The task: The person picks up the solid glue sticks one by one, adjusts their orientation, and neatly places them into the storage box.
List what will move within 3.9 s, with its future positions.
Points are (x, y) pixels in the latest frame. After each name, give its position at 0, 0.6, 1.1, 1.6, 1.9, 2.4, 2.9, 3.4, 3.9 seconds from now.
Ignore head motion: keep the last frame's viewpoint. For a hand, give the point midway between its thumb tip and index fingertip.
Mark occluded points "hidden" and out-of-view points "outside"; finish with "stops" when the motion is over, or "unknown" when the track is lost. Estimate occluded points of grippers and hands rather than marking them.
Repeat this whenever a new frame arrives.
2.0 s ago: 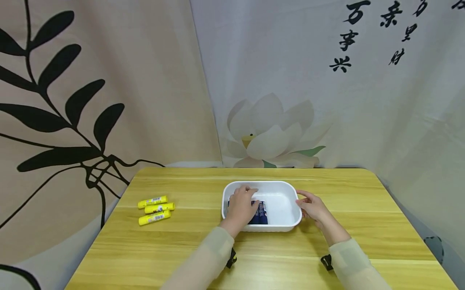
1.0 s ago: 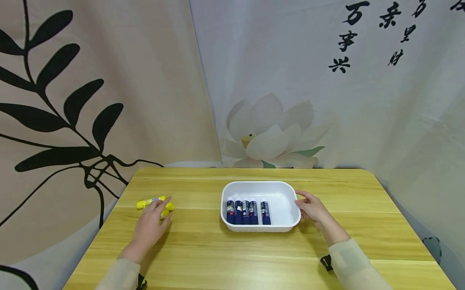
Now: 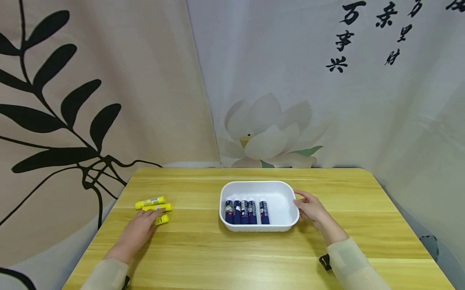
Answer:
yellow glue stick: (155, 222) (168, 212) (188, 205) (207, 194) (222, 190) (250, 199) (271, 205) (272, 209) (269, 212)
left hand: (156, 217) (171, 207) (187, 197) (205, 186) (219, 182) (246, 188) (267, 195) (270, 200) (264, 205)

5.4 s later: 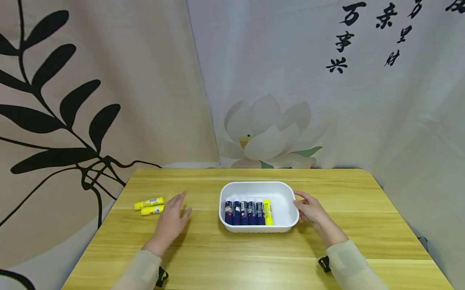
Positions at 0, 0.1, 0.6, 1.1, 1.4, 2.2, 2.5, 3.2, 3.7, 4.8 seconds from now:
yellow glue stick: (155, 209) (155, 209) (155, 209) (158, 211) (160, 211) (161, 207) (169, 203) (196, 198) (215, 192) (271, 206)
left hand: (185, 200) (179, 202) (163, 209) (160, 209) (159, 208) (160, 203) (169, 198) (193, 191) (211, 185) (268, 197)

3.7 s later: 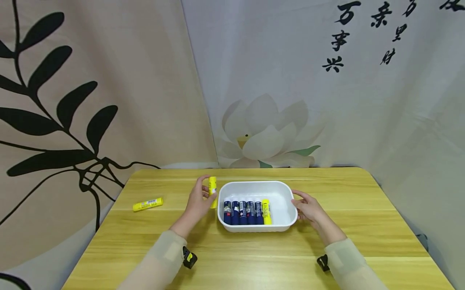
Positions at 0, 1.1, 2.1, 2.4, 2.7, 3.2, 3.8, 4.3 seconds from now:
yellow glue stick: (213, 193) (270, 206) (275, 211) stops
left hand: (209, 185) (267, 196) (272, 206) (272, 204) (267, 194) (228, 183) (176, 192) (153, 199)

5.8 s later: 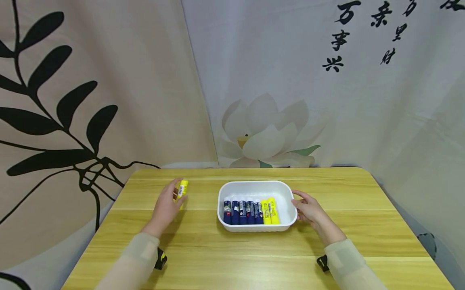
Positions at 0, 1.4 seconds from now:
yellow glue stick: (181, 194) (250, 195)
left hand: (181, 187) (247, 185)

